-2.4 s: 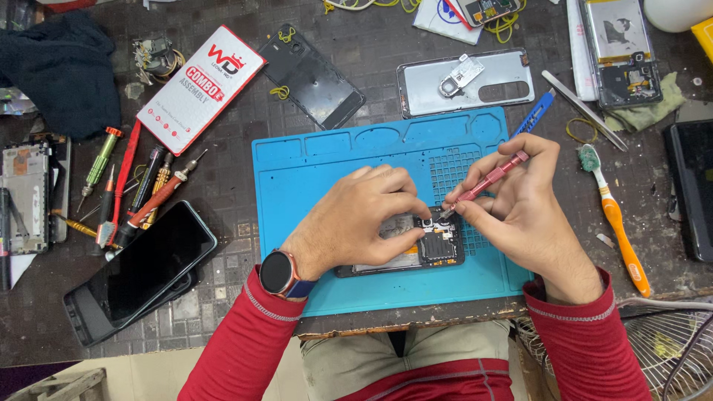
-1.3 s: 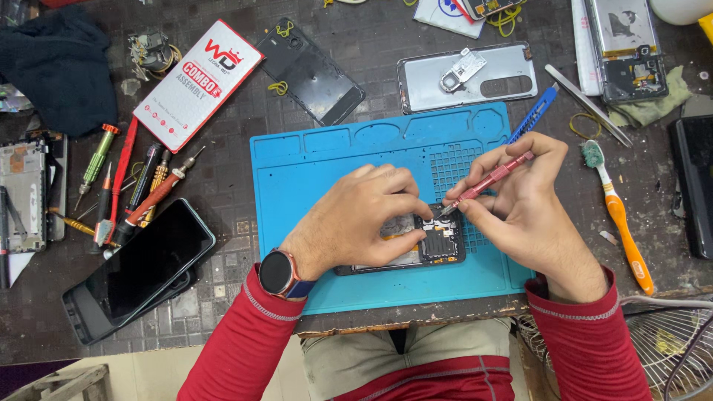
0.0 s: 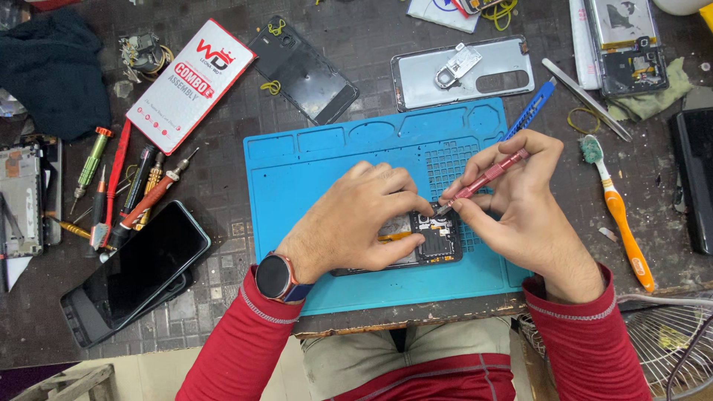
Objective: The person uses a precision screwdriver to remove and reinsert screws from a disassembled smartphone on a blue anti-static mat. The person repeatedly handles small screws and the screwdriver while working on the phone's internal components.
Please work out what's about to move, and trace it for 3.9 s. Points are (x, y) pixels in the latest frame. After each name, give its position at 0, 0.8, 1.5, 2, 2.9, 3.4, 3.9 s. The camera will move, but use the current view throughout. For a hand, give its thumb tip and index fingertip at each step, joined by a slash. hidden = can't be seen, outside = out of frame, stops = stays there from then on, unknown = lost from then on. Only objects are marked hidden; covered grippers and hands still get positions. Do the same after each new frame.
pink precision screwdriver: (483, 180) (465, 207) (452, 210) (458, 203) (454, 205) (479, 212) (443, 233)
left hand: (419, 244)/(426, 217) (415, 239)/(409, 208) (407, 228)/(404, 206) (404, 222)/(397, 201) (403, 217)/(393, 202) stops
right hand: (463, 199)/(502, 151) (458, 219)/(453, 200) (442, 222)/(465, 198) (450, 213)/(477, 186) (446, 214)/(473, 187) (465, 219)/(520, 187) (438, 248)/(461, 214)

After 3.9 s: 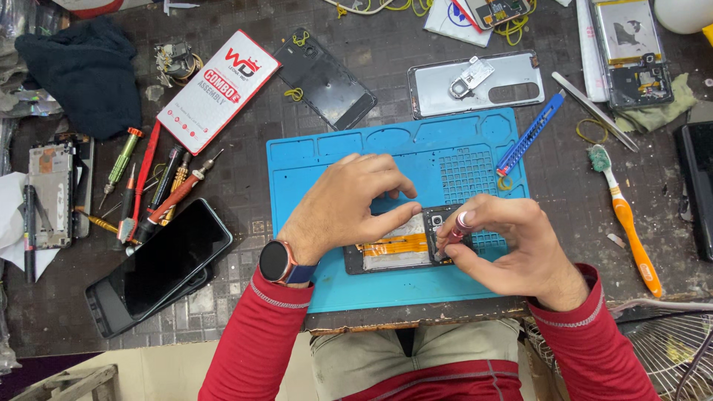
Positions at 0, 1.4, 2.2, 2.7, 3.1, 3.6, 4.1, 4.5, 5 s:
pink precision screwdriver: (456, 233) (460, 254) (454, 242) (465, 227) (509, 199) (523, 177) (523, 177) (524, 176) (551, 171)
left hand: (416, 212)/(407, 199) (417, 214)/(408, 201) (416, 212)/(408, 203) (416, 207)/(408, 200) (406, 177)/(404, 174) (355, 130)/(356, 128) (373, 174)/(370, 168) (352, 139)/(353, 135) (240, 96)/(264, 108)
right hand: (450, 248)/(474, 214) (450, 268)/(476, 243) (441, 260)/(468, 232) (458, 243)/(479, 218) (513, 194)/(533, 158) (531, 168)/(553, 137) (530, 168)/(552, 138) (534, 164)/(556, 136) (563, 159)/(579, 134)

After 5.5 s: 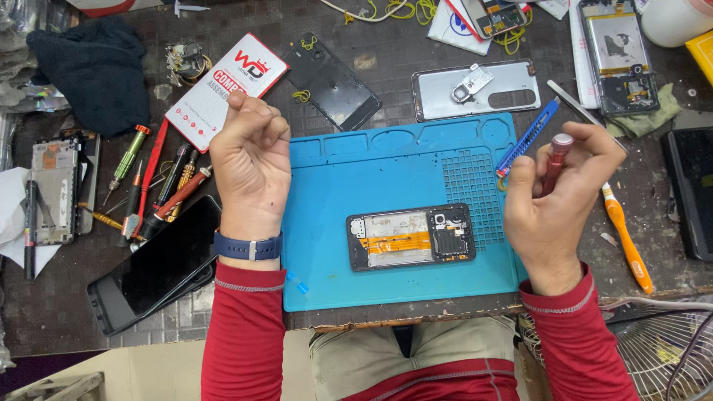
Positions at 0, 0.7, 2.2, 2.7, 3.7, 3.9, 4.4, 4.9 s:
pink precision screwdriver: (554, 167) (409, 145) (433, 161) (439, 163) (433, 174) (434, 173) (427, 177) (426, 176)
left hand: (265, 113)/(238, 96) (298, 107)/(263, 104) (385, 165)/(391, 156) (388, 162)/(392, 161) (385, 161)/(383, 162) (304, 117)/(300, 120) (155, 85)/(152, 91) (150, 47)/(149, 50)
right hand: (527, 160)/(565, 136) (405, 149)/(403, 137) (399, 157)/(407, 146) (402, 164)/(409, 150) (399, 173)/(401, 159) (402, 170)/(402, 159) (399, 177)/(399, 164) (399, 174)/(397, 161)

